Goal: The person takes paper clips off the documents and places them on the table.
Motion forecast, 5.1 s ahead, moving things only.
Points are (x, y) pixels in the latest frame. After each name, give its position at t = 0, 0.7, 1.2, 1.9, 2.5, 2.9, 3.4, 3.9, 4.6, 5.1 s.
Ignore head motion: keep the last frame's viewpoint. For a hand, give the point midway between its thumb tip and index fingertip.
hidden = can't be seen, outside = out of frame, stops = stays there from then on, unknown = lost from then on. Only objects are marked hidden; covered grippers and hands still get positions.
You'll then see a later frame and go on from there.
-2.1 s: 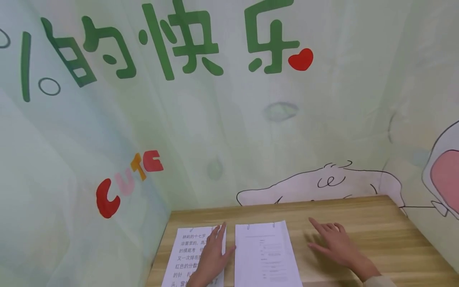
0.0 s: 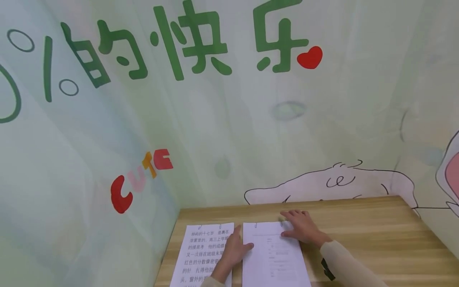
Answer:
green paper clip: (281, 224) (281, 224) (282, 224) (280, 210) (283, 207) (284, 207) (285, 208) (286, 207) (288, 205) (291, 203)
purple paper clip: (255, 226) (256, 225) (258, 219) (252, 210) stops
right hand: (271, 222) (272, 225) (272, 223) (271, 210) (273, 208) (273, 208) (273, 208) (274, 207) stops

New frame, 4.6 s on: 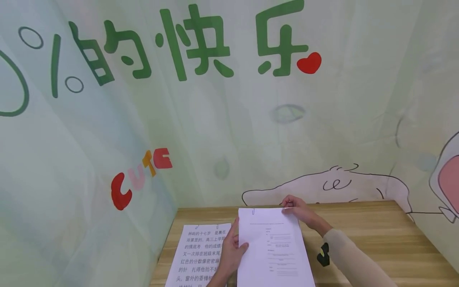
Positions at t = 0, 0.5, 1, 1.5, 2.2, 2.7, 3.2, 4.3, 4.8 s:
green paper clip: (285, 206) (288, 204) (289, 204) (293, 203) (302, 204) (304, 209) (310, 213) (311, 224) (311, 226)
right hand: (273, 207) (273, 205) (275, 205) (279, 203) (287, 204) (292, 209) (297, 214) (299, 225) (298, 228)

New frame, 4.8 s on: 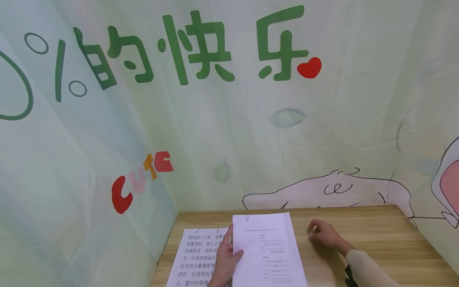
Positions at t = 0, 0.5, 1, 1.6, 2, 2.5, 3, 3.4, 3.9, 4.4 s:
white document with small faint print: (267, 252) (267, 252) (267, 252) (267, 252) (269, 253) (269, 253) (271, 253) (273, 252) (276, 253) (278, 253)
purple paper clip: (247, 218) (247, 218) (247, 219) (248, 218) (249, 218) (249, 220) (251, 219) (253, 218) (256, 219) (259, 218)
left hand: (229, 235) (229, 235) (229, 236) (229, 236) (230, 236) (231, 237) (232, 236) (234, 235) (238, 235) (239, 235)
right hand: (300, 232) (299, 235) (298, 235) (291, 217) (283, 210) (278, 207) (273, 204) (269, 204) (262, 204) (255, 205)

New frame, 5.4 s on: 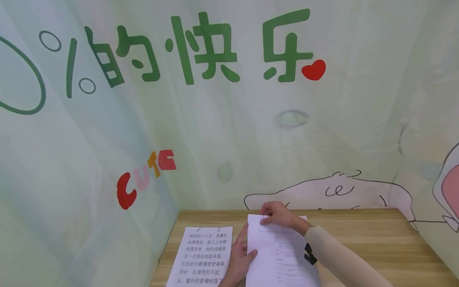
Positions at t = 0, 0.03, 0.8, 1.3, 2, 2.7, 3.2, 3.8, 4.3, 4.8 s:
purple paper clip: (263, 217) (262, 217) (264, 215) (265, 213) (266, 213) (267, 212) (267, 212) (276, 206) (276, 210) (280, 208)
right hand: (252, 217) (252, 217) (253, 217) (254, 217) (254, 216) (254, 216) (254, 215) (263, 208) (266, 209) (269, 206)

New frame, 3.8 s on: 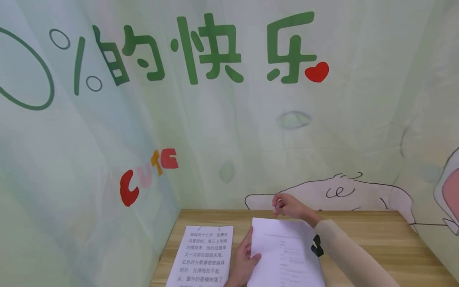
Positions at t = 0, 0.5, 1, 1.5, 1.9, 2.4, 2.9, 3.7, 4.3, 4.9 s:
white document with small faint print: (285, 254) (284, 254) (283, 255) (282, 254) (281, 254) (280, 255) (279, 256) (276, 256) (273, 257) (270, 258)
purple paper clip: (277, 206) (277, 210) (281, 209) (288, 206) (298, 205) (307, 206) (312, 209) (320, 220) (322, 223) (320, 228)
left hand: (248, 240) (246, 239) (245, 239) (245, 240) (244, 239) (243, 241) (242, 241) (239, 241) (236, 240) (235, 240)
right hand: (265, 208) (267, 209) (270, 207) (278, 206) (285, 207) (294, 207) (297, 210) (307, 219) (308, 224) (309, 227)

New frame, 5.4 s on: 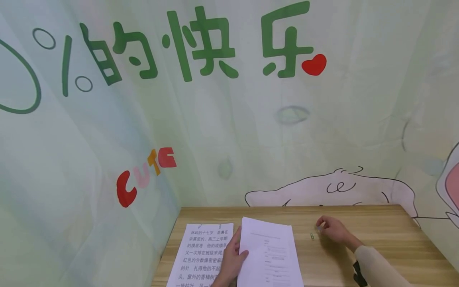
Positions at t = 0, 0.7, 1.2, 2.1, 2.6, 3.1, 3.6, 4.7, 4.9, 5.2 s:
purple paper clip: (319, 227) (318, 232) (317, 234) stops
left hand: (236, 237) (236, 237) (235, 236) (234, 237) (230, 238) (199, 249) (178, 253) (179, 256) (177, 254) (171, 251)

